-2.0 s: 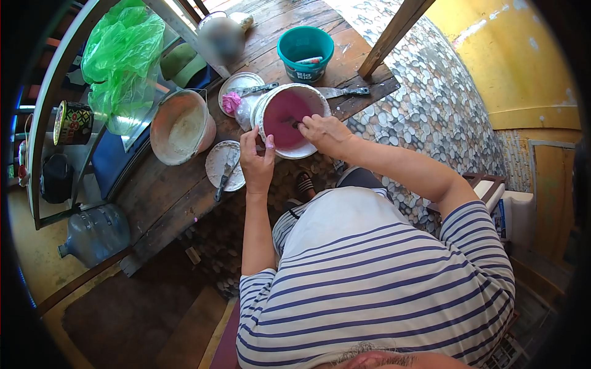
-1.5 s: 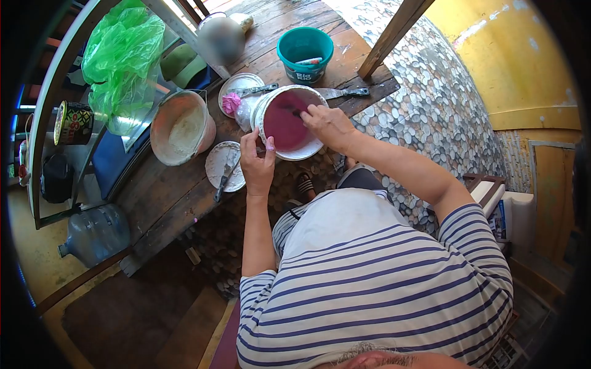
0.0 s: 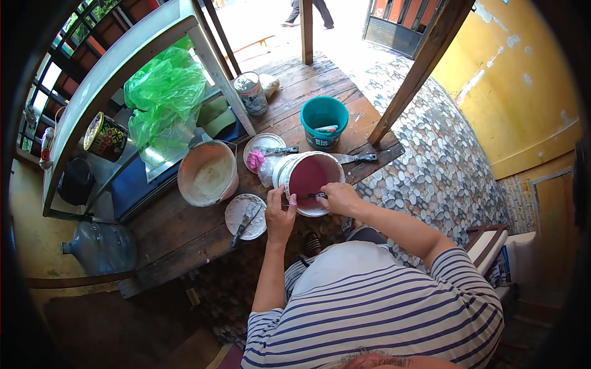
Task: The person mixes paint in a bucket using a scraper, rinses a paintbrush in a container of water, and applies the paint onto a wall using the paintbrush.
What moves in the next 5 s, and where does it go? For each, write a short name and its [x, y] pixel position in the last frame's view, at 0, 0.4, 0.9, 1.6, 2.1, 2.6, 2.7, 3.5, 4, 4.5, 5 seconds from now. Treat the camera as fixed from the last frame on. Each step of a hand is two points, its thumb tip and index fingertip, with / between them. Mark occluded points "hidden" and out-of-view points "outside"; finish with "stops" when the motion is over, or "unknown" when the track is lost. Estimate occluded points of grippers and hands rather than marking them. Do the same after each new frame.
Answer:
black-handled metal scraper: [314, 196] [321, 180] [314, 196] [320, 179] [310, 183] [305, 189] [306, 179] [312, 170] [321, 182] [315, 188] [317, 179]
right hand: [318, 199]/[322, 194] [324, 187]/[330, 184] [314, 200]/[320, 196] [324, 187]/[328, 185] [320, 192]/[320, 190] [316, 197]/[314, 194] [317, 191]/[315, 187] [323, 184]/[321, 182] [324, 190]/[329, 188] [318, 191]/[322, 188] [318, 186]/[323, 183]

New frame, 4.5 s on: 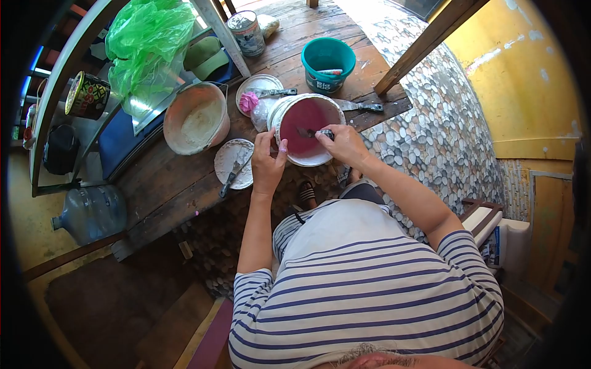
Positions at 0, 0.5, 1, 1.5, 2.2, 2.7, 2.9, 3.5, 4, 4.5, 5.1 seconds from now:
black-handled metal scraper: [315, 134] [318, 124] [316, 130] [324, 132] [322, 128] [330, 131] [333, 131] [309, 123] [301, 133] [306, 123] [314, 141]
right hand: [318, 137]/[322, 135] [319, 131]/[324, 128] [317, 137]/[323, 132] [327, 138]/[333, 133] [329, 132]/[333, 130] [332, 136]/[338, 132] [335, 136]/[341, 132] [316, 133]/[320, 130] [316, 139]/[313, 135] [321, 136]/[315, 130] [316, 145]/[318, 137]

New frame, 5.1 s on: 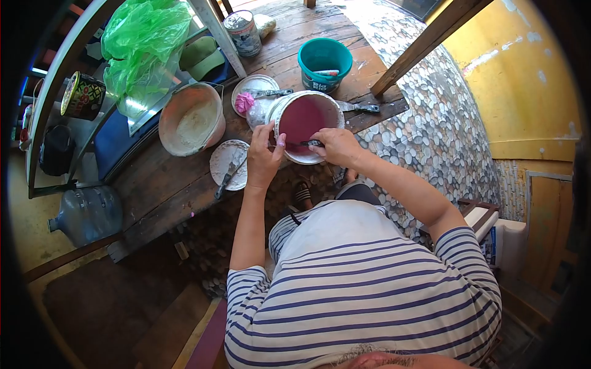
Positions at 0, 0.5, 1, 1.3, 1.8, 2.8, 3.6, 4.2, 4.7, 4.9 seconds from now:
white bucket of pink paint: [307, 126] [306, 126] [307, 127] [308, 127] [308, 126] [307, 124] [309, 125] [297, 125] [293, 129] [296, 137]
black-handled metal scraper: [310, 143] [318, 120] [321, 129] [325, 128] [329, 131] [320, 124] [326, 131] [327, 121] [319, 120] [312, 124]
left hand: [284, 136]/[274, 122] [286, 136]/[277, 122] [285, 137]/[276, 123] [288, 136]/[279, 120] [288, 136]/[278, 122] [287, 133]/[277, 119] [289, 132]/[279, 119] [271, 133]/[263, 123] [265, 143]/[262, 137] [269, 149]/[269, 143]
right hand: [312, 146]/[314, 139] [322, 129]/[328, 125] [324, 133]/[329, 128] [329, 134]/[334, 128] [334, 137]/[341, 132] [345, 138]/[334, 126] [345, 142]/[340, 135] [346, 121]/[346, 122] [343, 123]/[345, 121] [339, 123]/[343, 121]

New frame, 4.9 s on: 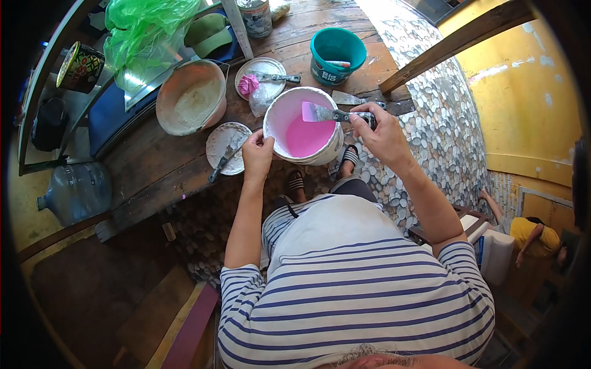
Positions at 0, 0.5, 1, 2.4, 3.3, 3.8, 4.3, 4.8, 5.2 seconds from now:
white bucket of pink paint: [302, 125] [308, 129] [311, 132] [287, 154] [295, 131] [295, 128] [297, 119] [298, 117] [298, 110]
black-handled metal scraper: [333, 115] [324, 116] [320, 125] [282, 84] [280, 72] stops
white-handled paintbrush: [337, 64] [337, 64] [337, 64] [337, 64] [336, 63] [330, 57] [335, 43] [331, 43] [329, 55]
left hand: [272, 135]/[272, 130] [277, 137]/[274, 132] [282, 138]/[277, 132] [260, 174]/[252, 164] [268, 148]/[259, 140] [268, 146]/[260, 140] [271, 138]/[263, 132] [271, 134]/[264, 129] [271, 125]/[264, 122]
right hand: [353, 117]/[356, 115] [339, 119]/[342, 113] [335, 123]/[337, 118] [293, 95]/[297, 89] [347, 75]/[348, 63] [337, 52]/[341, 52] [342, 37]/[348, 36] [340, 42]/[346, 42] [342, 39]/[347, 44]

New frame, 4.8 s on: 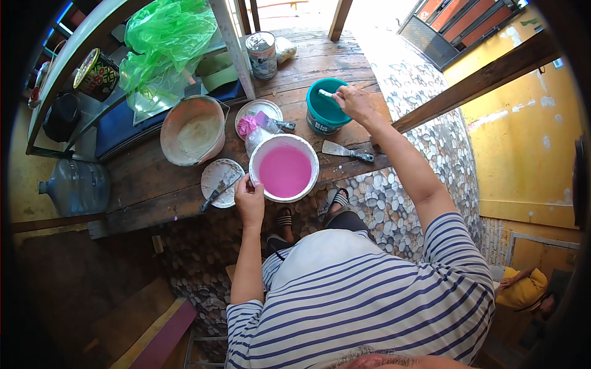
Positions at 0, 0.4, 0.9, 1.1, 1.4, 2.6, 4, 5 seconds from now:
white bucket of pink paint: [284, 168] [284, 161] [286, 161] [293, 161] [293, 161] [293, 161] [287, 161] [430, 227]
white-handled paintbrush: [328, 94] [325, 106] [331, 101] [337, 99] [335, 105] [332, 99] [355, 116] [474, 233]
left hand: [258, 181]/[252, 175] [259, 173]/[253, 168] [257, 170]/[254, 168] [248, 156]/[243, 159] [292, 102]/[287, 100] [308, 97]/[311, 95] [258, 161]/[250, 167] [409, 221]/[403, 224]
right hand: [332, 97]/[339, 97] [334, 95]/[341, 98] [348, 92]/[349, 99] [357, 92]/[355, 96] [354, 98]/[351, 100] [345, 110]/[339, 98] [375, 143]/[370, 142] [480, 259]/[472, 259]

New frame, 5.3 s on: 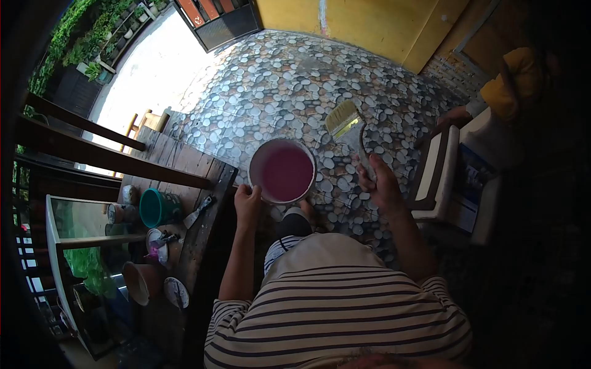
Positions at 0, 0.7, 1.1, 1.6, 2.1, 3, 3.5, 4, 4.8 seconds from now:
white bucket of pink paint: [283, 171] [304, 73] [297, 46] [289, 14] [280, 2] outside outside outside outside
white-handled paintbrush: [352, 134] [378, 57] [371, 31] outside outside outside outside outside outside
left hand: [256, 185]/[254, 192] [285, 80]/[280, 85] [281, 55]/[278, 58] [276, 22]/[274, 25] [269, 8]/[266, 11] outside outside outside outside
right hand: [373, 156]/[359, 159] [387, 68]/[382, 73] [376, 38]/[374, 41] [361, 0]/[362, 4] outside outside outside outside outside

